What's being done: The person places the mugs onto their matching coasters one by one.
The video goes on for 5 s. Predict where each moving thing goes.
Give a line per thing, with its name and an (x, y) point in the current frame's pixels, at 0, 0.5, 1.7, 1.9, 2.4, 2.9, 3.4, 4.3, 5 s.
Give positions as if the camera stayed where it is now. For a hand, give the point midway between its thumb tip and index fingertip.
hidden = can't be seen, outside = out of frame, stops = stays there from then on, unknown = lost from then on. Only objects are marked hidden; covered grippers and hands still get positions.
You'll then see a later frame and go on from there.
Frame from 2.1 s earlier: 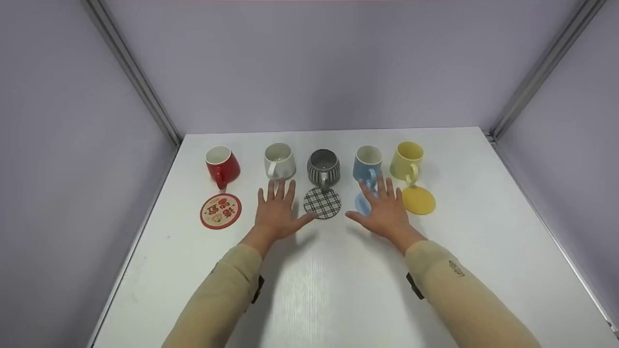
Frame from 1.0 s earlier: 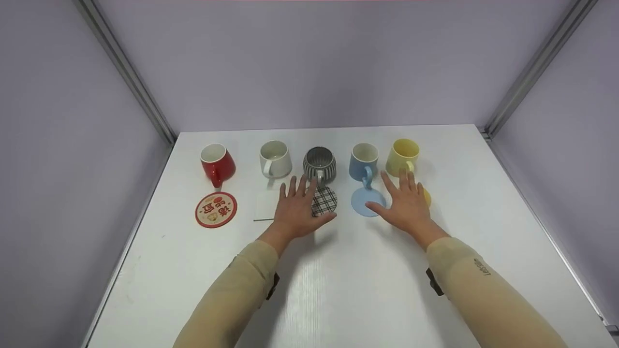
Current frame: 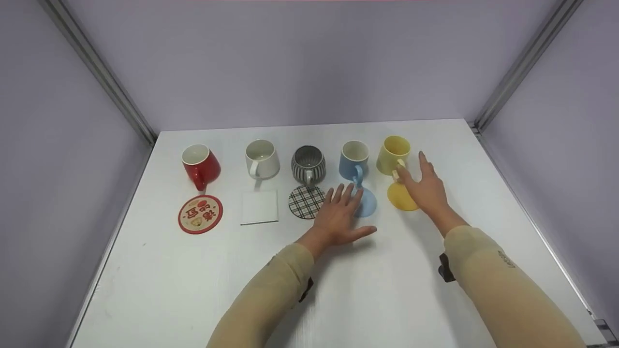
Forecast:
left hand: (367, 208) (391, 216) (399, 222) stops
right hand: (409, 160) (425, 157) (416, 161) (411, 162) (400, 165) stops

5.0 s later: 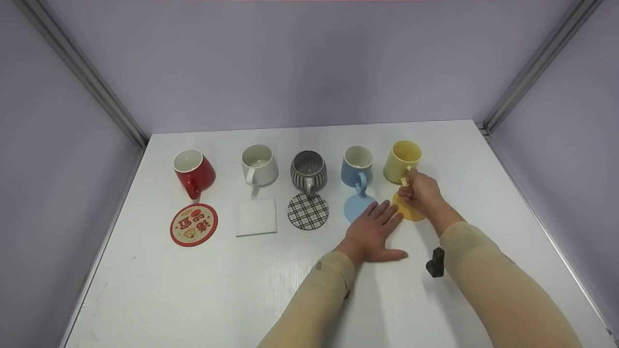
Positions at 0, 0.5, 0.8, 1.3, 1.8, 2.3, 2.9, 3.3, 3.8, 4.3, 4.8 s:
yellow mug: (402, 161) (401, 161) (404, 160) (407, 161) (413, 163) (419, 166) (423, 172) (424, 176) (425, 181) (425, 186) (424, 189)
right hand: (406, 176) (406, 175) (409, 175) (410, 179) (417, 180) (423, 186) (427, 194) (428, 199) (429, 202) (431, 206) (431, 208)

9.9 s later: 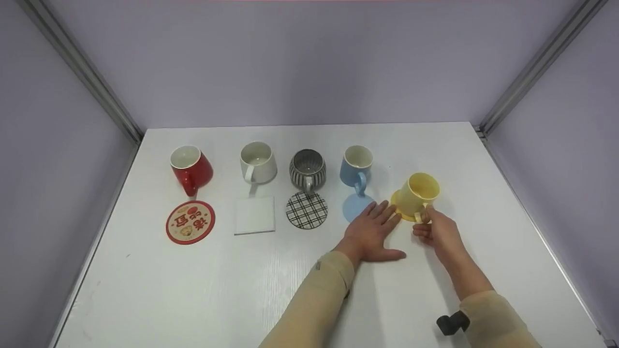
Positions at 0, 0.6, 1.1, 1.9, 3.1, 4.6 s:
right hand: (423, 214) (423, 213) (422, 214) (450, 192) (380, 180) (363, 177)

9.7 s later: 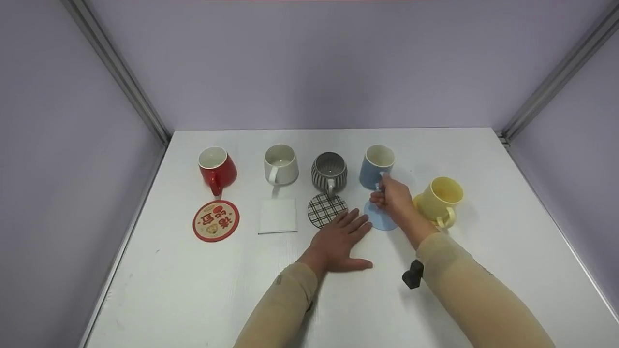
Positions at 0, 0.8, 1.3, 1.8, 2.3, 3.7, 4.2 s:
light blue mug: (376, 166) (379, 163) (382, 163) (384, 163) (387, 163) (395, 172) (396, 176)
right hand: (380, 182) (381, 180) (384, 180) (387, 182) (390, 182) (399, 192) (402, 196)

